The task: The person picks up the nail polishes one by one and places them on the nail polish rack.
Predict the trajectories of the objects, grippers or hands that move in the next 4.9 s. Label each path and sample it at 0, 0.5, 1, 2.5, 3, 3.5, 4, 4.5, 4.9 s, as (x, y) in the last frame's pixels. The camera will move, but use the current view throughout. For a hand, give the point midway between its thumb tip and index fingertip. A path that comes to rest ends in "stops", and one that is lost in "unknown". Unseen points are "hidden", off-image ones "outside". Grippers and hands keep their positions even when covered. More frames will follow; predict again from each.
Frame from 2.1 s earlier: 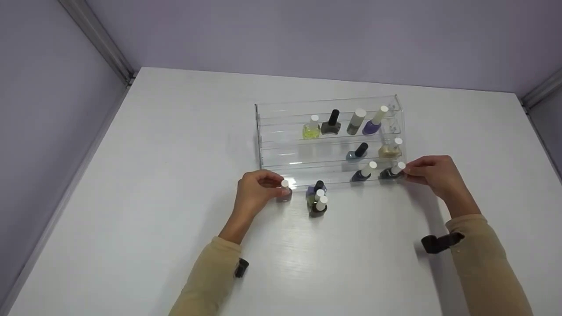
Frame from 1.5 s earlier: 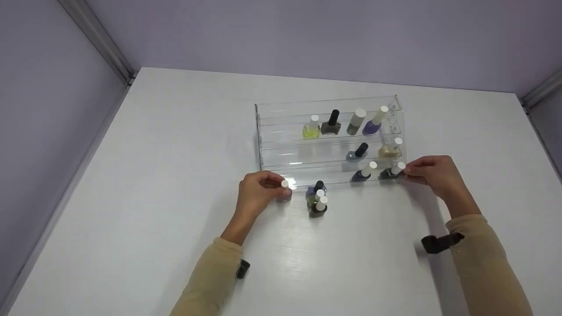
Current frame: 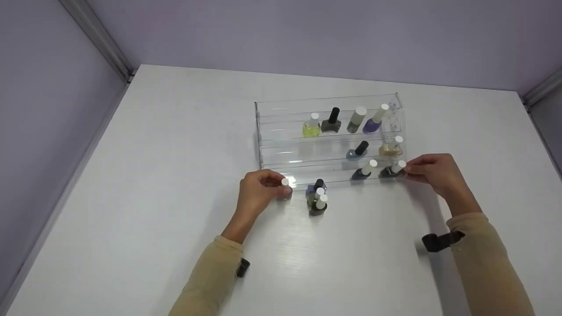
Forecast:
mauve pink nail polish with white cap: (284, 189) (283, 188) (282, 186) (271, 173) (271, 169) (271, 160) (272, 154) stops
left hand: (288, 183) (287, 182) (285, 180) (273, 166) (272, 162) (273, 153) (272, 145) stops

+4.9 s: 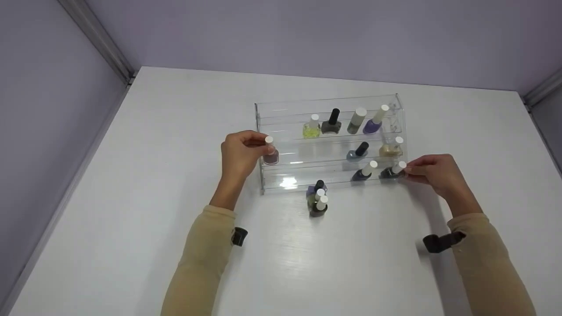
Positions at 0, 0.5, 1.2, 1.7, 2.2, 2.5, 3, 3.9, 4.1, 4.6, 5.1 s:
left hand: (272, 143) (274, 144) (271, 147) (271, 148) (272, 150) (271, 150) (266, 155) (274, 170) (281, 174) (296, 178) (308, 178)

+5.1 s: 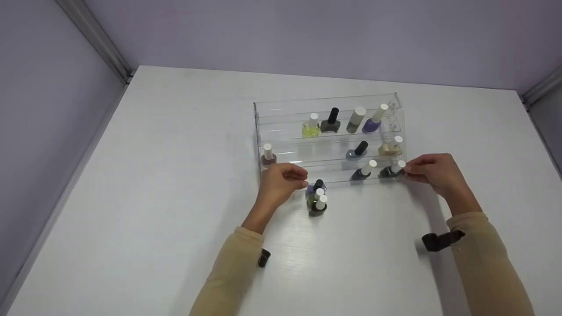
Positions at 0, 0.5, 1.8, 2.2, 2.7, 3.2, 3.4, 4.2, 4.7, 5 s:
lavender nail polish with black cap: (316, 186) (316, 186) (319, 186) (320, 185) (320, 186) (320, 186) (320, 186) (317, 186) (312, 183) (306, 180)
left hand: (307, 178) (313, 180) (319, 183) (321, 183) (322, 183) (322, 183) (322, 183) (319, 182) (314, 177) (309, 175)

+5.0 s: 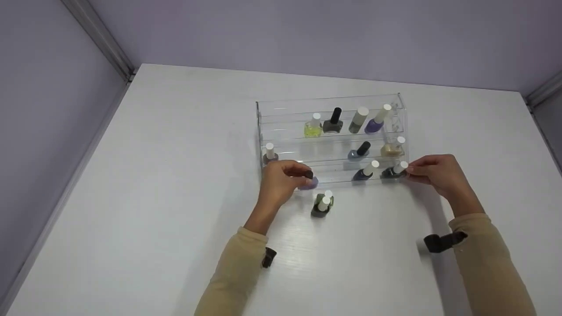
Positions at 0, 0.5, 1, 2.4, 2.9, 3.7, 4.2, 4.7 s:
lavender nail polish with black cap: (308, 180) (299, 176) (289, 174) (276, 177) stops
left hand: (311, 175) (301, 171) (290, 169) (276, 172) stops

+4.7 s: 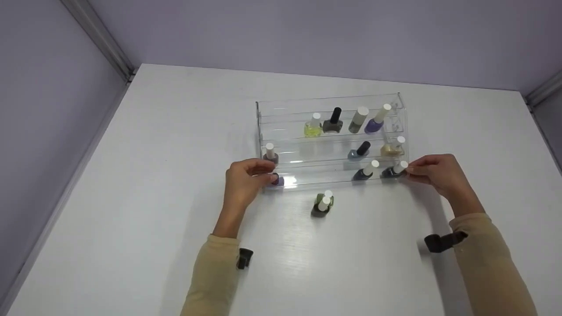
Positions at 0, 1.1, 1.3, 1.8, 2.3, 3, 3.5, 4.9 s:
dark brown nail polish with white cap: (323, 207) (323, 207) (323, 207) (323, 207) (323, 207) (323, 207) (323, 207) (310, 191)
left hand: (275, 170) (300, 171) (306, 174) (313, 181) (319, 192) (325, 200) (327, 201) (313, 185)

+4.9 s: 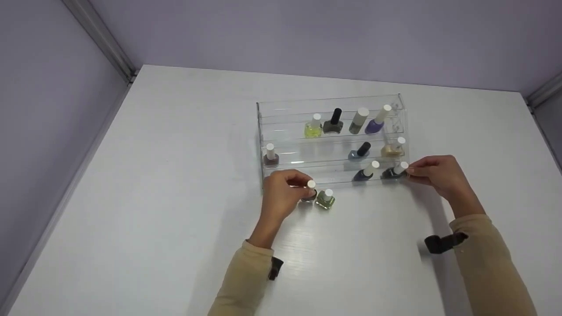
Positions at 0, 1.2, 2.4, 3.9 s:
dark brown nail polish with white cap: (310, 191) (306, 182) (309, 168) (312, 149)
left hand: (313, 186) (309, 175) (311, 160) (314, 140)

